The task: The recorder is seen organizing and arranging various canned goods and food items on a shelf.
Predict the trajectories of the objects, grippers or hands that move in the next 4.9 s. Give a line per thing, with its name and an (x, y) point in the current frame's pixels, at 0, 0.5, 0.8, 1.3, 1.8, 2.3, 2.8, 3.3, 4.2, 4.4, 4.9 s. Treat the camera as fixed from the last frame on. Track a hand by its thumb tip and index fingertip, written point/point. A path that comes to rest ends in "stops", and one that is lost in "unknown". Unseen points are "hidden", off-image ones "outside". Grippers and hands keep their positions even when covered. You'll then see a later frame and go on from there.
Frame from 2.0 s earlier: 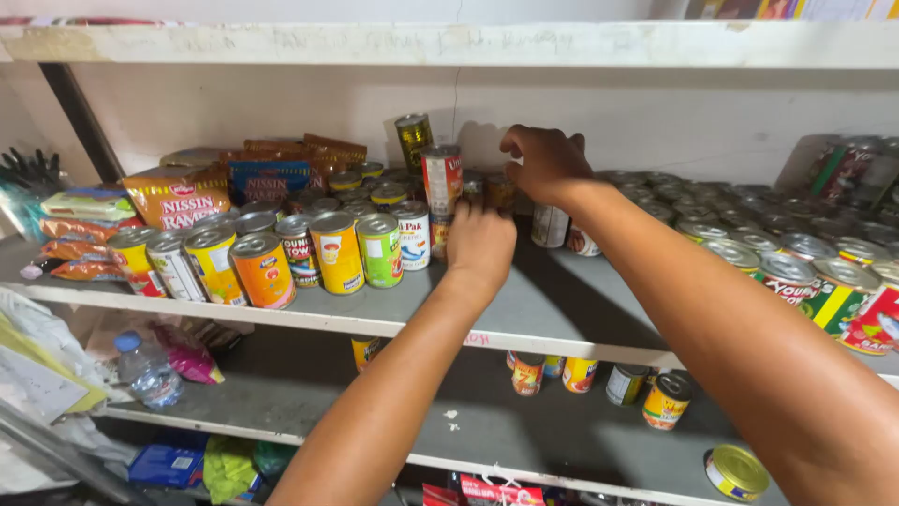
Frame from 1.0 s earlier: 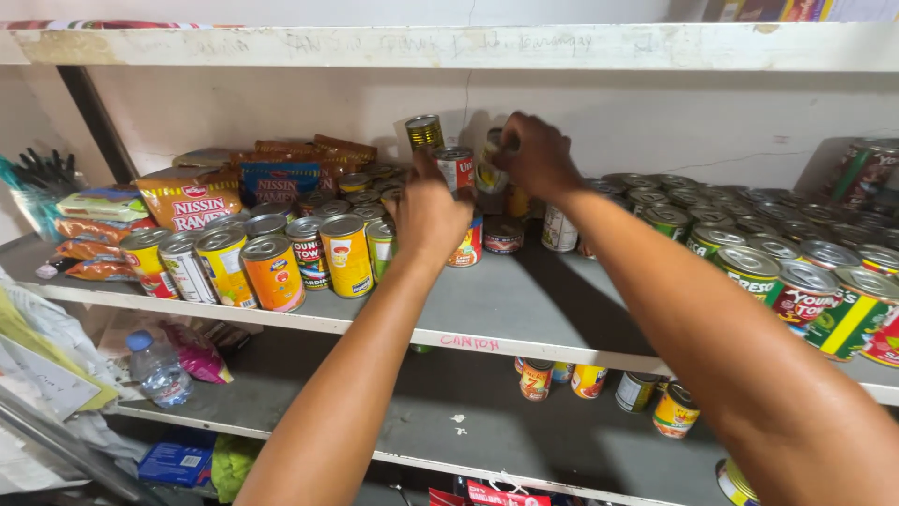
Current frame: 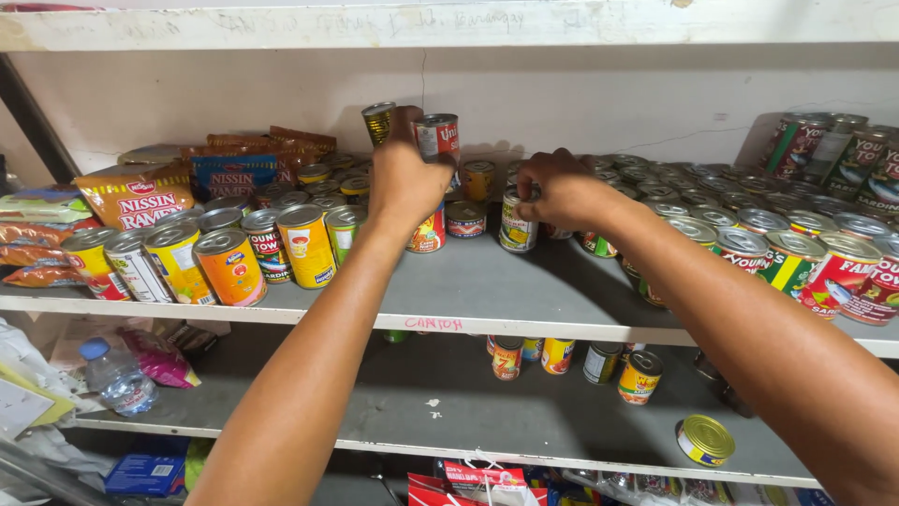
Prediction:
white and green Young's Town can: (517, 221) (550, 240) (574, 254) (526, 218) (536, 216) stops
red Uni-Pak squid can: (438, 143) (535, 208) (569, 220) (579, 230) (573, 227) (578, 226) (581, 231) (566, 231) stops
white and green Young's Town can: (136, 266) (136, 266) (136, 266) (136, 266) (136, 266) (136, 266) (136, 266) (136, 266) (132, 269) (119, 266) (215, 223)
left hand: (449, 152)/(417, 113) (544, 213)/(520, 164) (579, 239)/(551, 181) (524, 238)/(505, 212) (534, 236)/(513, 218) (520, 262)/(515, 241) (516, 271)/(510, 244) (497, 275)/(508, 250) (136, 272)/(101, 266) (105, 265)/(72, 258) (188, 193)/(171, 180)
right hand: (516, 216)/(528, 197) (570, 182)/(548, 143) (583, 222)/(588, 217) (597, 231)/(599, 208) (595, 221)/(593, 205) (604, 216)/(592, 206) (619, 225)/(591, 209) (624, 234)/(599, 213) (266, 234)/(258, 200) (236, 237)/(227, 200) (193, 233)/(184, 160)

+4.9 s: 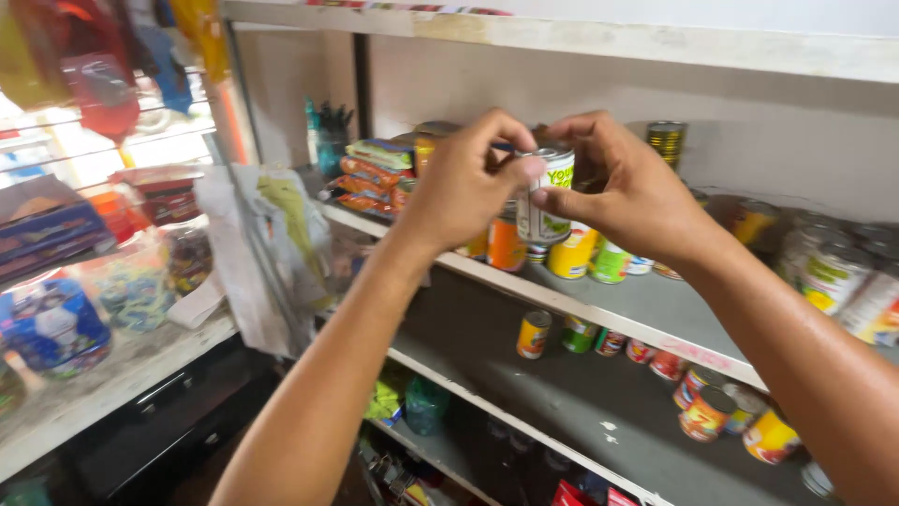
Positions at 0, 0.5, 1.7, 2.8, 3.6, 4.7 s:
white and green Young's Town can: (545, 195) (705, 238) (826, 276) hidden (888, 320) (888, 310)
red Uni-Pak squid can: hidden hidden (823, 217) outside outside outside
left hand: (539, 166)/(524, 153) (432, 210)/(459, 185) (776, 206)/(764, 173) outside outside outside
right hand: (540, 199)/(548, 139) (704, 240)/(717, 207) (831, 272)/(860, 244) outside outside outside

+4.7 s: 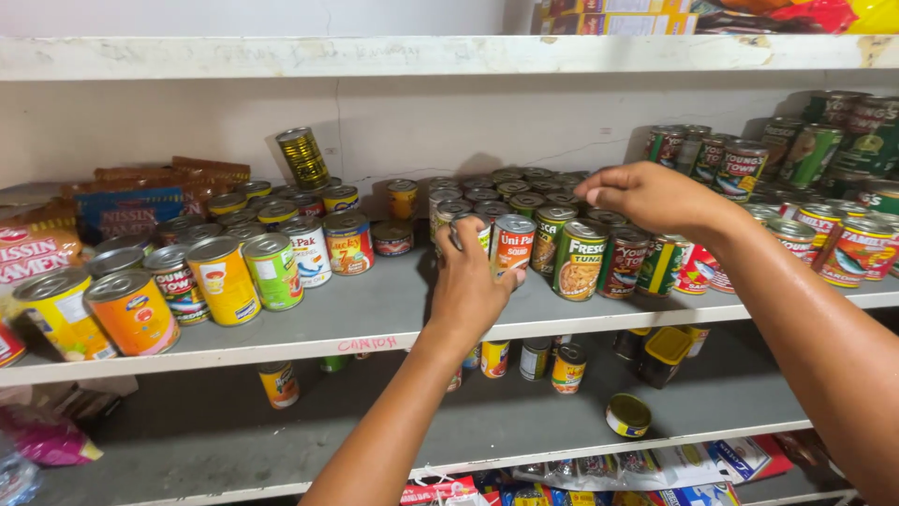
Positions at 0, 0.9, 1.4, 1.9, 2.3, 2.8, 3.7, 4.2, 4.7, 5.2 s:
green Fresca tuna can: (579, 260) (561, 263) (559, 262) (573, 253) (578, 257) (579, 261) (582, 259) (586, 256) (586, 254) (574, 264)
left hand: (521, 276)/(479, 226) (523, 274)/(480, 225) (512, 272)/(476, 222) (543, 213)/(554, 195) (541, 228)/(549, 203) (542, 296)/(521, 201) (581, 276)/(583, 217) (579, 280)/(580, 215) (578, 282)/(582, 220) (538, 450)/(512, 404)
right hand: (590, 199)/(577, 197) (565, 213)/(577, 212) (568, 256)/(586, 229) (582, 249)/(601, 231) (581, 251)/(603, 236) (634, 223)/(636, 192) (613, 268)/(607, 213) (597, 214)/(605, 201) (584, 212)/(602, 202) (635, 282)/(632, 248)

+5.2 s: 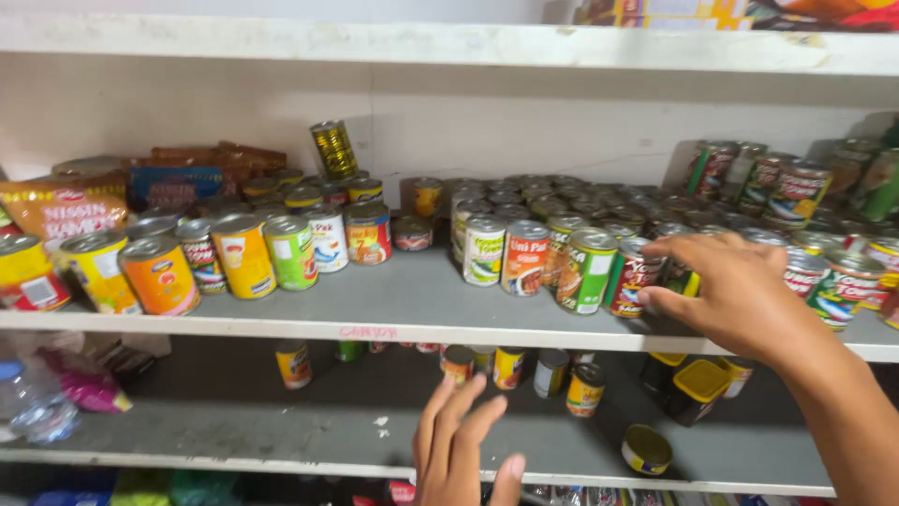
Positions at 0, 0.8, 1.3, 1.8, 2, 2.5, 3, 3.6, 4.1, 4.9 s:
dark green Young's Town sardines can: (201, 257) (201, 257) (201, 257) (201, 257) (201, 257) (202, 246) (191, 249) (312, 205) (414, 246) (624, 259)
white and green Young's Town can: hidden hidden hidden hidden hidden hidden hidden (268, 228) (252, 210) (502, 272)
left hand: (516, 453)/(495, 402) (389, 482)/(355, 452) (283, 466)/(242, 433) (182, 378)/(147, 334) (187, 268)/(134, 220) (194, 274)/(135, 231) (163, 277)/(127, 218) (222, 211)/(239, 197) (243, 175)/(225, 178) (525, 252)/(519, 222)
right hand: (648, 291)/(650, 253) (548, 305)/(555, 255) (372, 284)/(371, 241) (232, 232)/(214, 204) (230, 249)/(204, 219) (234, 256)/(226, 232) (215, 277)/(214, 257) (326, 232)/(353, 236) (420, 273)/(447, 266) (628, 281)/(665, 279)

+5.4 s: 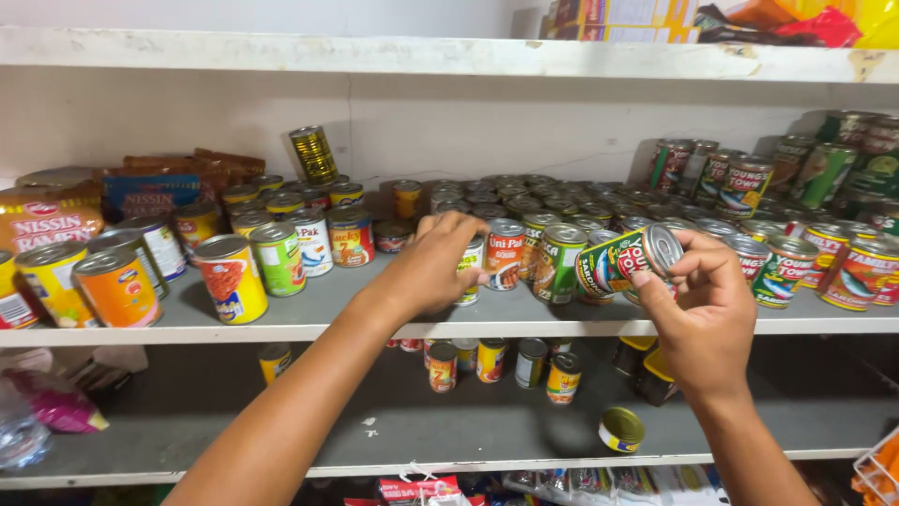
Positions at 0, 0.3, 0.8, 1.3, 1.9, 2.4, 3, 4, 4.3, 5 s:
dark green Young's Town sardines can: (628, 261) (703, 254) (738, 262) (703, 205) (627, 171) (612, 165) (610, 164) (595, 164) stops
left hand: (486, 281)/(484, 229) (483, 280)/(480, 230) (482, 283)/(464, 228) (439, 310)/(447, 282) (452, 306)/(457, 291) (459, 306)/(467, 290) (470, 300)/(475, 294) (451, 322)/(459, 295) (313, 248)/(321, 256) (299, 220)/(310, 209)
right hand: (641, 276)/(676, 268) (725, 264)/(765, 249) (760, 261)/(793, 227) (710, 196)/(734, 175) (622, 165)/(643, 149) (613, 154)/(627, 145) (610, 159)/(625, 143) (424, 213)/(430, 194) (339, 206)/(333, 194) (320, 207)/(323, 203)

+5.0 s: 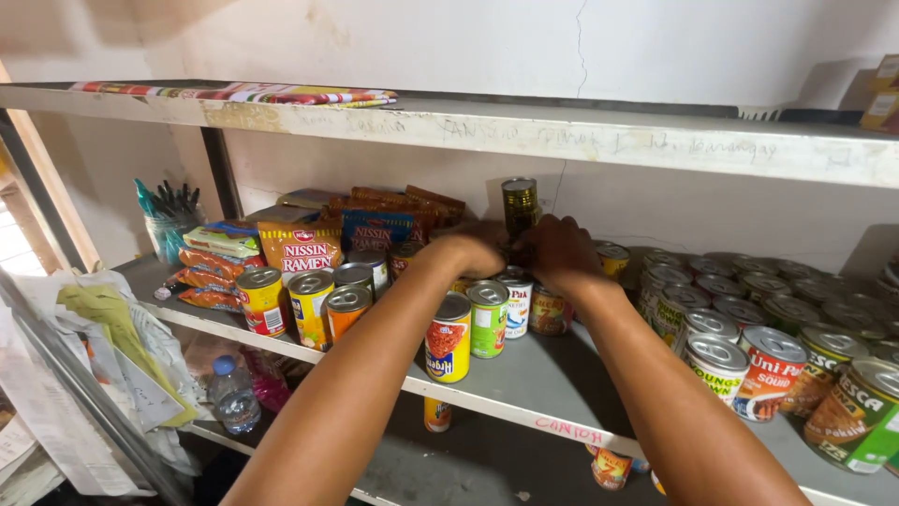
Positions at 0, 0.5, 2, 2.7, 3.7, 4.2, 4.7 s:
red Uni-Pak squid can: hidden (515, 244) (533, 218) (541, 210) (875, 387) (812, 417) (833, 483)
red Uni-Pak squid can: hidden hidden hidden (491, 232) (717, 352) (747, 373) (825, 408)
left hand: (495, 263)/(503, 252) (498, 241)/(492, 232) (488, 256)/(471, 237) (500, 226)/(488, 230) (751, 335)/(735, 290) (779, 358)/(761, 313) (876, 399)/(844, 341)
right hand: (519, 254)/(521, 248) (526, 243)/(527, 237) (540, 218)/(551, 206) (543, 214)/(556, 199) outside (827, 414)/(846, 395) (858, 468)/(854, 397)

